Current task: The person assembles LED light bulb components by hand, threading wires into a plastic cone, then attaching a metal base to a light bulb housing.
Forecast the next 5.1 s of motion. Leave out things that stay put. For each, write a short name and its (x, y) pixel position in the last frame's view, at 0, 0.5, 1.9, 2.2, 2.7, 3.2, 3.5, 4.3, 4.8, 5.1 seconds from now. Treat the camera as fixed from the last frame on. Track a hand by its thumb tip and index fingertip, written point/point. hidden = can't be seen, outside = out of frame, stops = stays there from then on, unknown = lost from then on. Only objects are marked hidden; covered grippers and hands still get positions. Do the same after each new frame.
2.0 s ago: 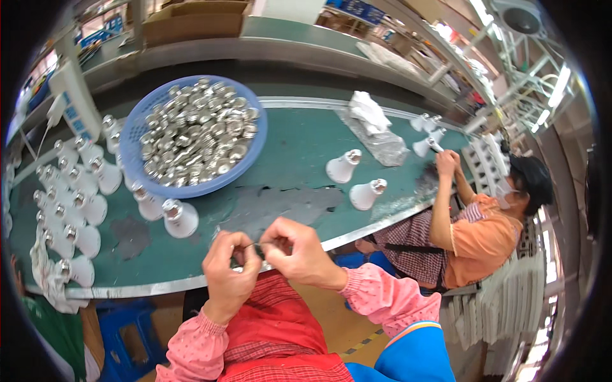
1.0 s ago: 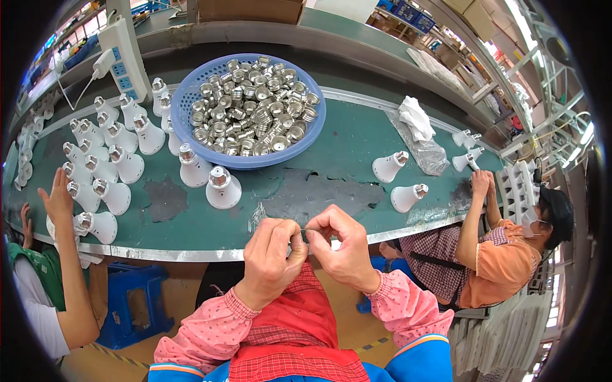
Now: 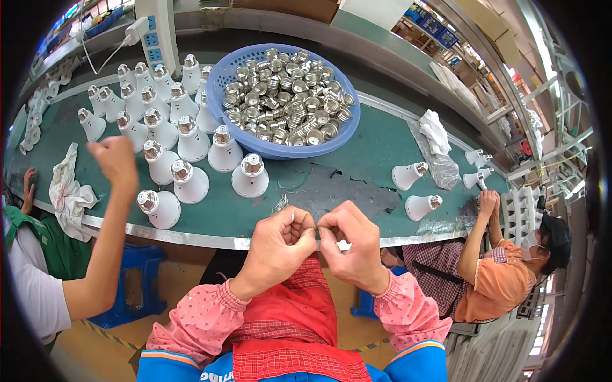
white bulb housing with metal base: (251, 178) (251, 178) (341, 220) (338, 221) (335, 221) (330, 223) (328, 221) (399, 205) (392, 209) (392, 209)
thin metal wire: (317, 227) (316, 224) (358, 220) (355, 220) (349, 218) hidden hidden hidden hidden hidden
left hand: (312, 232)/(312, 228) (293, 225)/(286, 208) (342, 233)/(349, 205) (341, 233)/(348, 206) (341, 232)/(341, 204) (337, 232)/(333, 207) (334, 232)/(330, 208) (401, 217)/(398, 194) (304, 280)/(299, 276) (293, 276)/(289, 270)
right hand: (323, 230)/(326, 225) (322, 227)/(325, 227) (366, 230)/(371, 225) (369, 236)/(368, 229) (356, 217)/(356, 217) (348, 216)/(351, 217) (346, 212)/(348, 214) (425, 238)/(423, 236) (291, 227)/(291, 221) (293, 218)/(292, 213)

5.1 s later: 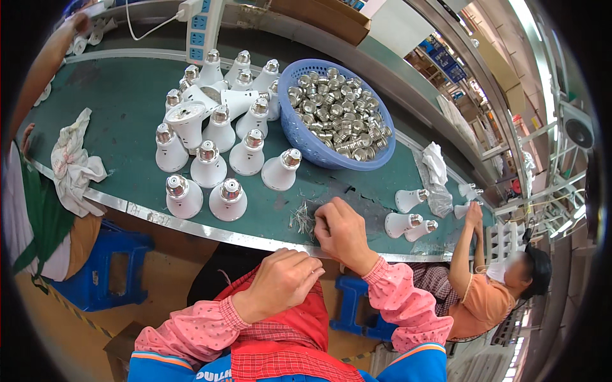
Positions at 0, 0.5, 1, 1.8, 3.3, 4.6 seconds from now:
left hand: (319, 273)/(317, 267) (316, 264)/(313, 260) (316, 220)/(321, 209) (310, 214)/(308, 211) (324, 228)/(325, 226) (302, 178)/(301, 150)
right hand: (321, 222)/(322, 217) (321, 222)/(321, 218) (327, 224)/(331, 219) (326, 220)/(327, 216) (335, 229)/(338, 224) (323, 227)/(325, 225)

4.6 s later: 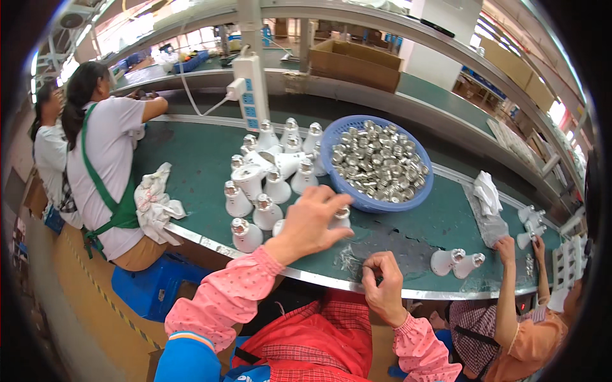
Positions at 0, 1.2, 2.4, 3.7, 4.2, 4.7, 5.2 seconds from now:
white bulb housing with metal base: (246, 235) (246, 235) (246, 235) (246, 235) (246, 235) (261, 235) (386, 257)
white bulb housing with metal base: (339, 220) (472, 214) stops
white bulb housing with metal base: (280, 228) (442, 226) (434, 223) stops
thin metal wire: hidden hidden hidden (388, 274) (383, 274) (376, 265) (407, 259)
left hand: (348, 225)/(346, 201) (463, 208)/(463, 191) (401, 270)/(399, 268) (381, 273)/(382, 273) (378, 278)/(378, 277) (268, 243)/(249, 224) (386, 267)/(386, 246)
right hand: (369, 269)/(371, 267) (410, 291)/(414, 289) (411, 272)/(412, 269) (395, 279)/(395, 273) (387, 276)/(389, 274) (380, 268)/(380, 268) (409, 260)/(411, 257)

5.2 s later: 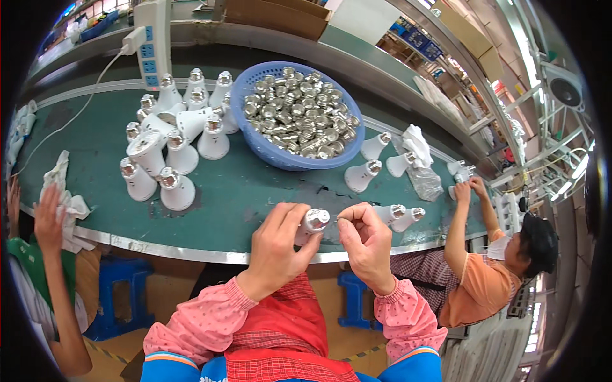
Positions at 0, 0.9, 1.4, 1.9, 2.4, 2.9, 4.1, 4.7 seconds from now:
white bulb housing with metal base: (310, 223) (329, 221) (328, 222) (325, 221) (325, 223) (335, 222) (365, 221) (365, 221)
thin metal wire: hidden hidden hidden hidden hidden hidden (292, 230) (303, 238)
left hand: (311, 232)/(307, 209) (327, 233)/(326, 211) (328, 233)/(325, 209) (327, 233)/(326, 211) (327, 232)/(327, 212) (336, 230)/(336, 211) (285, 240)/(285, 229) (297, 242)/(296, 240)
right hand: (337, 222)/(339, 218) (353, 224)/(353, 214) (349, 217)/(349, 214) (344, 210)/(345, 211) (340, 207)/(343, 210) (362, 210)/(357, 212) (305, 237)/(306, 231) (309, 244)/(311, 238)

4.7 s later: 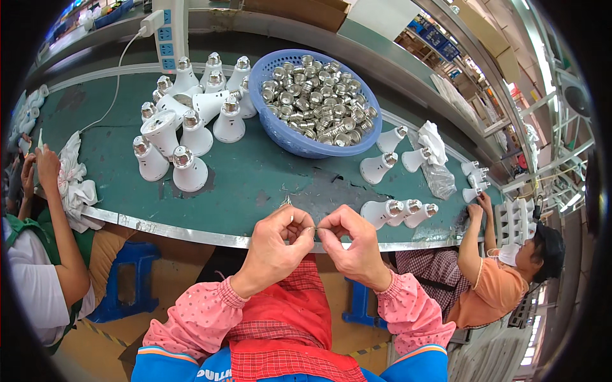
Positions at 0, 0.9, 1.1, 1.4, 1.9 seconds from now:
left hand: (310, 231)/(309, 229) (297, 231)/(297, 226) (301, 235)/(302, 232) (304, 236)/(309, 236) (304, 230)/(306, 229)

